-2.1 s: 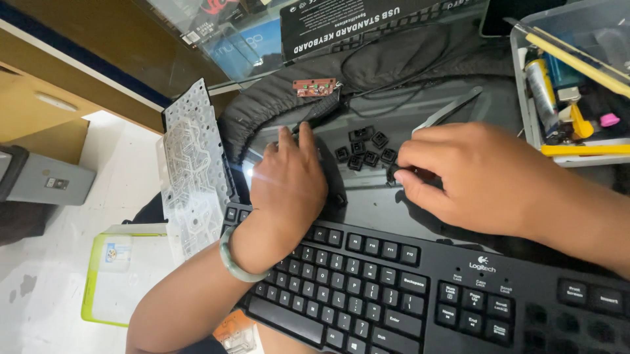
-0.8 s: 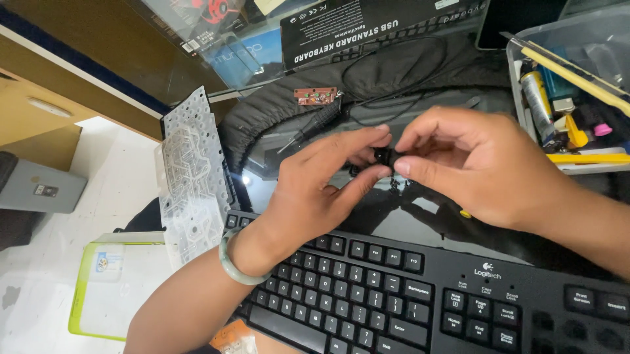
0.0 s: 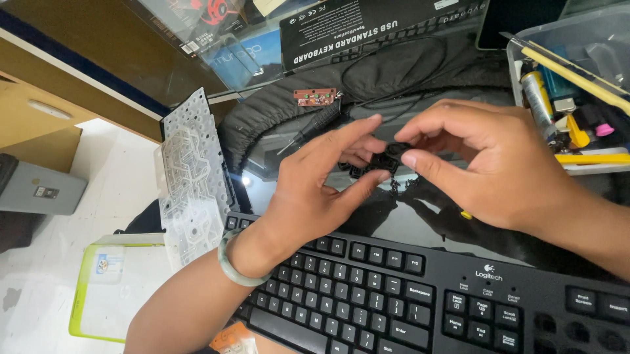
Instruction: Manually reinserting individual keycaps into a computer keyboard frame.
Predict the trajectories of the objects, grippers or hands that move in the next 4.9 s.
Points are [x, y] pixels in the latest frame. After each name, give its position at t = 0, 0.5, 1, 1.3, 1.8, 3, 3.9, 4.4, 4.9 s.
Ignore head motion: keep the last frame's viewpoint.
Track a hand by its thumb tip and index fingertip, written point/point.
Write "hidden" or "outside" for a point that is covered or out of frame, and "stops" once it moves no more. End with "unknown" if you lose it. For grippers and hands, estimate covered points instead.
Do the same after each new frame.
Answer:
black keycap: [387, 160] [380, 164] [388, 175] [390, 175] [389, 159] [384, 158] [389, 155] stops
left hand: [382, 179]/[374, 119] [379, 180]/[380, 126] [387, 194]/[386, 145] [387, 196]/[386, 140] [376, 177]/[347, 87] [379, 180]/[378, 132] [377, 175]/[377, 152] [378, 181]/[376, 157] [378, 178]/[380, 130]
right hand: [415, 164]/[405, 142] [408, 177]/[396, 161] [408, 182]/[408, 165] [410, 175]/[413, 163] [415, 173]/[415, 163] [403, 171]/[410, 153] [415, 163]/[407, 152] [414, 161]/[406, 149] [411, 165]/[406, 141]

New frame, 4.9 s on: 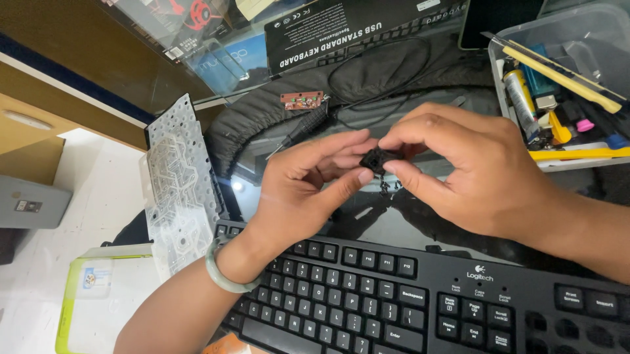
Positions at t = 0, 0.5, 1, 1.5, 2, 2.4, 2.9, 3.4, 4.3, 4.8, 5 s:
black keycap: [374, 160] [369, 159] [372, 163] [370, 160] [371, 166] [377, 172] hidden hidden hidden hidden hidden
small black cleaning pad: hidden hidden hidden hidden hidden hidden [395, 155] [407, 158] [405, 158] [394, 159] [394, 159]
left hand: [364, 182]/[363, 135] [362, 179]/[363, 130] [362, 177]/[364, 132] [356, 171]/[364, 154] [368, 184]/[371, 156] [371, 192]/[379, 161] [343, 163]/[341, 132] [294, 174]/[291, 159] [315, 175]/[316, 149] [369, 182]/[373, 157] [370, 181]/[375, 155]
right hand: [396, 168]/[389, 145] [396, 171]/[385, 160] [398, 171]/[388, 160] [397, 169]/[385, 163] [396, 176]/[391, 164] [405, 165]/[402, 153] [414, 161]/[409, 147] [413, 170]/[407, 158] [413, 166]/[399, 161] [410, 171]/[400, 153] [410, 170]/[400, 153]

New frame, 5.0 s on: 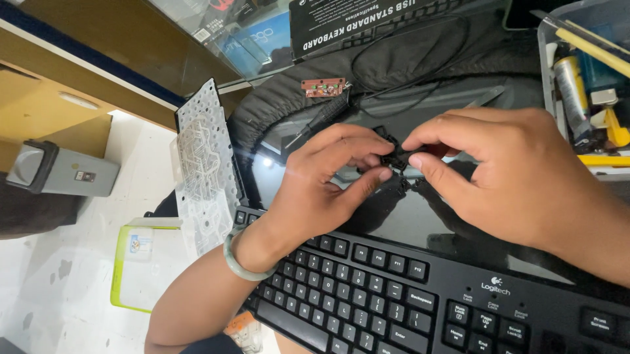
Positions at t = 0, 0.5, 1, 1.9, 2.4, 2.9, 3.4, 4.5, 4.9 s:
black keycap: [391, 159] [397, 163] [392, 161] [392, 168] [392, 174] [395, 182] [399, 174] [393, 167] [384, 166]
left hand: [383, 175]/[388, 149] [390, 182]/[388, 154] [385, 179]/[379, 150] [386, 189]/[382, 155] [390, 196]/[380, 163] [388, 196]/[386, 179] [404, 200]/[393, 149] [384, 183]/[383, 154] [381, 180]/[378, 144]
right hand: [425, 166]/[415, 147] [422, 166]/[414, 159] [420, 173]/[409, 155] [414, 182]/[413, 169] [411, 194]/[415, 158] [408, 205]/[409, 149] [414, 200]/[405, 154] [417, 190]/[412, 154] [429, 185]/[420, 150]

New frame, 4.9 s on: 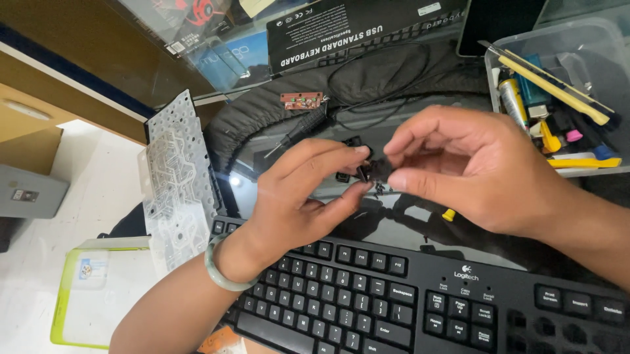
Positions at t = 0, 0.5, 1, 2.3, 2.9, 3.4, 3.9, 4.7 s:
black keycap: [366, 172] [375, 174] [380, 179] hidden hidden hidden hidden hidden
small black cleaning pad: [383, 169] hidden hidden [396, 184] [392, 186] hidden hidden hidden
left hand: [363, 186]/[361, 152] [368, 189]/[359, 141] [373, 196]/[368, 166] [283, 178]/[281, 165] [298, 181]/[306, 161] [369, 210]/[378, 164] [378, 208]/[378, 174] [373, 203]/[376, 172]
right hand: [406, 189]/[398, 158] [397, 184]/[391, 168] [397, 188]/[392, 174] [411, 196]/[405, 181] [415, 196]/[406, 184] [407, 203]/[393, 188] [403, 201]/[389, 184] [399, 193]/[398, 177]

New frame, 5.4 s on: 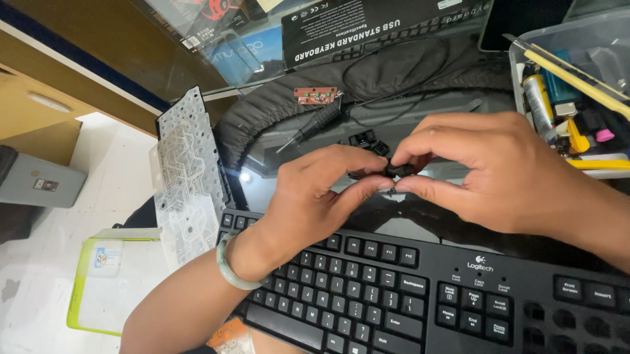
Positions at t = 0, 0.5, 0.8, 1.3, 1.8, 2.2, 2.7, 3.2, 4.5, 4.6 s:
black keycap: [391, 171] [394, 179] [394, 179] [389, 172] [390, 179] [392, 177] [390, 174] [394, 180] [377, 155] [363, 147]
small black cleaning pad: [404, 170] [405, 178] [407, 177] [400, 170] [402, 184] [416, 180] [401, 171] [405, 177] [412, 157] [414, 159]
left hand: [383, 187]/[377, 165] [387, 196]/[383, 168] [386, 198]/[383, 169] [385, 192]/[384, 160] [384, 195]/[388, 168] [381, 190]/[387, 165] [385, 188]/[389, 155] [389, 201]/[393, 170] [368, 165]/[375, 146] [355, 158]/[355, 145]
right hand: [412, 190]/[405, 167] [413, 191]/[406, 180] [416, 190]/[413, 176] [419, 179]/[409, 167] [420, 187]/[405, 182] [419, 192]/[422, 182] [419, 178]/[409, 169] [412, 193]/[413, 178] [413, 167]/[418, 157] [415, 170]/[422, 161]

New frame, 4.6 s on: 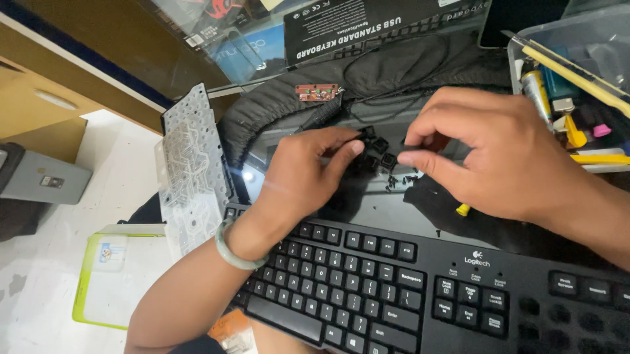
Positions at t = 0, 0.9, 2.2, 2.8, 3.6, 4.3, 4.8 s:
small black cleaning pad: [411, 148] [408, 173] hidden hidden hidden hidden hidden
left hand: [355, 149]/[355, 137] [312, 164]/[290, 156] [386, 181]/[384, 131] [386, 183]/[381, 137] [377, 181]/[378, 163] [380, 177]/[386, 149] [379, 170]/[392, 145]
right hand: [411, 159]/[418, 150] [416, 185]/[416, 175] [419, 177]/[419, 160] [417, 181]/[412, 167] [410, 172]/[408, 158] [413, 176]/[400, 170] [416, 177]/[409, 155]

